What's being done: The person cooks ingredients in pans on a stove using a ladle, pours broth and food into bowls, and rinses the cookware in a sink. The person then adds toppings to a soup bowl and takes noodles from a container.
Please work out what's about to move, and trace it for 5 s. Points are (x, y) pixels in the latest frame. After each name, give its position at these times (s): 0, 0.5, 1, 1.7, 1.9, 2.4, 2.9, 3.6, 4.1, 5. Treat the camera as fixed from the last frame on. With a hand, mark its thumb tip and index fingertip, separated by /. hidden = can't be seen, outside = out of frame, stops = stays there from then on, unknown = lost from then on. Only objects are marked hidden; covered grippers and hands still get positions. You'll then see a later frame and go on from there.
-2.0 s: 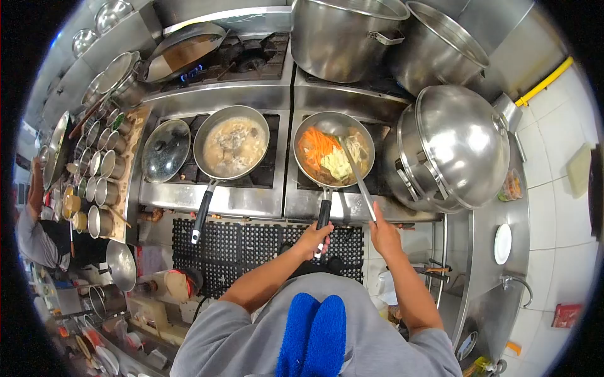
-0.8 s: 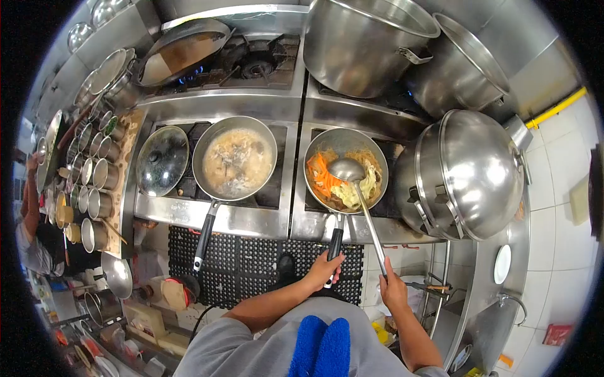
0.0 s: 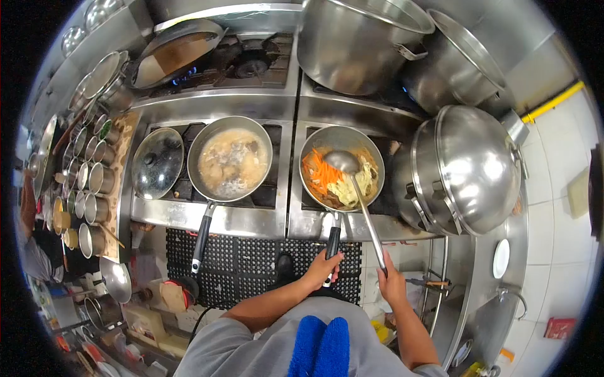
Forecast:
gray frying pan with black handle: (342, 170) (347, 171) (357, 174) (349, 175) (345, 177) (344, 178) (346, 177) (349, 176) (349, 178) (341, 178)
long steel ladle: (359, 193) (376, 199) (366, 211) (379, 201) (366, 191) (363, 196) (372, 233) (391, 209) (379, 224) (396, 214)
right hand: (380, 273)/(388, 252) (385, 267)/(395, 249) (361, 287)/(375, 267) (381, 264)/(392, 244) (382, 254)/(390, 235) (402, 265)/(404, 246) (419, 304)/(418, 283) (405, 283)/(412, 262) (381, 295)/(394, 275) (461, 250)/(450, 227)

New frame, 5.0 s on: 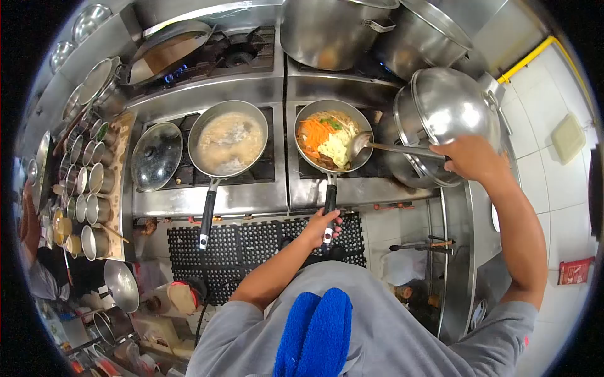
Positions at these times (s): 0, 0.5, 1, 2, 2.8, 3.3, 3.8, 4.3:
gray frying pan with black handle: (333, 138) (335, 136) (337, 137) (333, 135) (330, 134) (330, 134) (322, 173) (146, 339)
long steel ladle: (387, 147) (393, 156) (399, 148) (378, 148) (371, 152) (372, 153) (376, 137) (133, 265)
noodles with carrots and cabbage: (328, 140) (328, 140) (328, 140) (331, 139) (328, 139) (328, 140) (321, 166) (147, 316)
left hand: (338, 212)/(336, 213) (339, 203)/(340, 204) (319, 200)/(331, 209) (333, 200)/(338, 204) (341, 201)/(335, 206) (340, 202)/(337, 204) (348, 248)/(343, 257) (236, 376)/(235, 375)
right hand: (452, 169)/(437, 152) (425, 241)/(429, 229) (404, 239)/(405, 231) (396, 235)/(397, 225) (389, 231)/(388, 231) (391, 228)/(391, 229) (415, 219)/(413, 203) (256, 291)/(239, 272)

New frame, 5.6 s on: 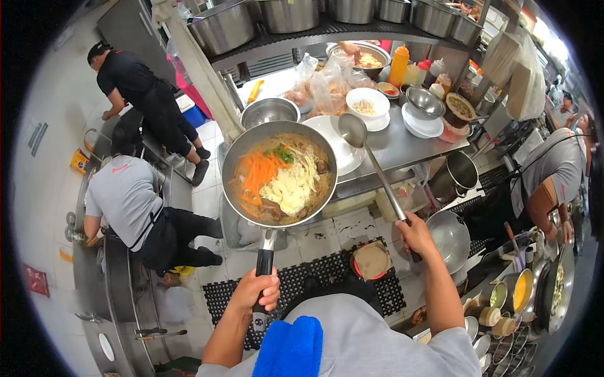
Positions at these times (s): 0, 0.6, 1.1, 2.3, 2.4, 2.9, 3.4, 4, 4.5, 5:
gray frying pan with black handle: (279, 175) (312, 157) (328, 141) (344, 122) (346, 119) (343, 113) (336, 113) (332, 111) (335, 106) (340, 95)
long steel ladle: (377, 168) (394, 146) (378, 136) (383, 135) (386, 135) (391, 141) (373, 155) (376, 152) (361, 152) (376, 150)
noodles with carrots and cabbage: (281, 177) (299, 166) (311, 152) (332, 139) (336, 139) (339, 146) stops
left hand: (275, 279)/(271, 278) (319, 251)/(317, 250) (330, 222)/(325, 223) (340, 189)/(334, 189) (340, 189)/(334, 189) (331, 193)/(326, 194) (322, 197)/(312, 194) (313, 194)/(304, 191) (317, 189)/(307, 184) (310, 185)/(299, 177)
right hand: (399, 224)/(399, 222) (423, 210)/(422, 201) (425, 192)/(424, 175) (420, 177)/(419, 162) (421, 177)/(420, 163) (427, 183)/(425, 167) (416, 195)/(415, 179) (416, 198)/(415, 182) (406, 198)/(403, 184) (418, 200)/(419, 185)

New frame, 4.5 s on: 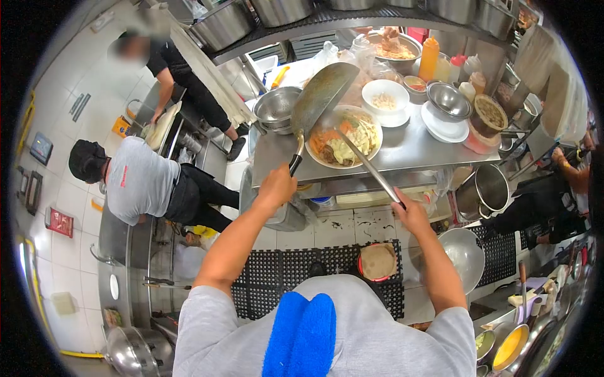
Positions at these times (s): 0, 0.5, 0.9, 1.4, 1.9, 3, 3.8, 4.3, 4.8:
gray frying pan with black handle: (324, 98) (326, 86) (299, 96) (252, 138) (225, 174) (191, 299) (126, 270) (118, 247) (130, 245)
long steel ladle: (354, 148) (370, 147) (366, 150) (361, 148) (364, 136) (158, 280) (96, 246) (94, 239) (110, 244)
left hand: (293, 180)/(287, 173) (284, 174)/(275, 166) (264, 199)/(254, 187) (251, 243)/(245, 240) (252, 267)/(249, 269) (189, 311)/(190, 316) (117, 278)/(119, 282) (108, 257)/(109, 261) (118, 242)/(119, 242)
right hand: (395, 206)/(397, 190) (409, 211)/(414, 194) (414, 206)/(416, 188) (416, 193)/(414, 176) (402, 208)/(401, 193) (179, 281)/(182, 277) (105, 240)/(104, 236) (99, 228)/(100, 227) (111, 235)/(112, 236)

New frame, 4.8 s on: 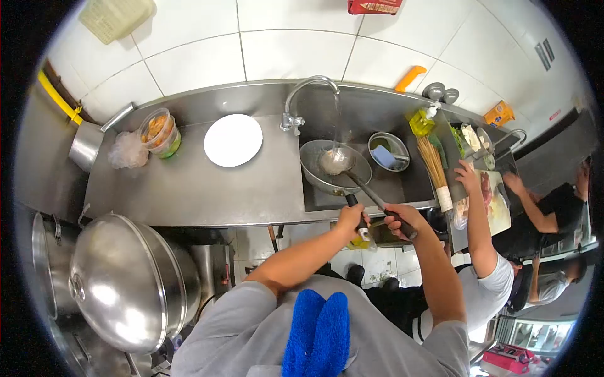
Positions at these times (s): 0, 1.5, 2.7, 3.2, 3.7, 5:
long steel ladle: (359, 183) (367, 166) (357, 173) (332, 162) (347, 182) (189, 361)
chrome faucet handle: (293, 123) (295, 124) (293, 138) hidden hidden hidden
left hand: (363, 205)/(364, 209) (296, 122)/(295, 124) (298, 297)/(296, 293) outside/(305, 369) outside outside
right hand: (388, 205)/(386, 209) (415, 227)/(416, 206) (369, 266)/(371, 263) (362, 271)/(367, 267) (338, 342)/(347, 337) outside

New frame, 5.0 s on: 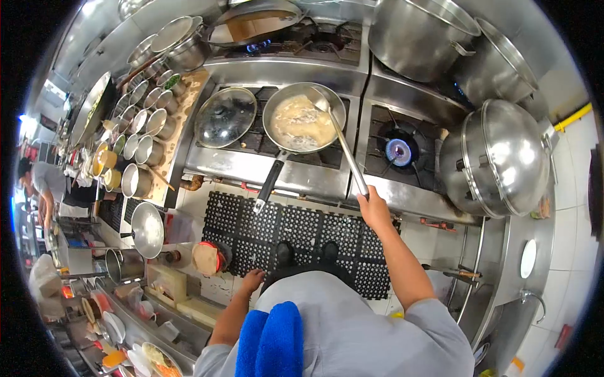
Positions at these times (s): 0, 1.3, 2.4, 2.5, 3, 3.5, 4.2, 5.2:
long steel ladle: (338, 132) (354, 119) (363, 137) (351, 119) (351, 119) (351, 119) (351, 119) hidden
glass lid with black knob: (226, 117) (226, 117) (226, 117) (226, 117) (225, 119) (217, 116) (209, 249) (306, 186)
left hand: (264, 274)/(264, 273) (243, 289)/(244, 288) (219, 293)/(220, 293) (216, 290)/(217, 291) (203, 289)/(204, 288) (215, 291)/(217, 290) (238, 299)/(240, 299) (232, 278)/(230, 278)
right hand: (360, 196)/(367, 193) (328, 182)/(331, 185) (310, 178)/(321, 162) (272, 148)/(278, 134) (213, 113)/(217, 106) (203, 113)/(210, 102) (195, 249)/(195, 237) (297, 179)/(303, 172)

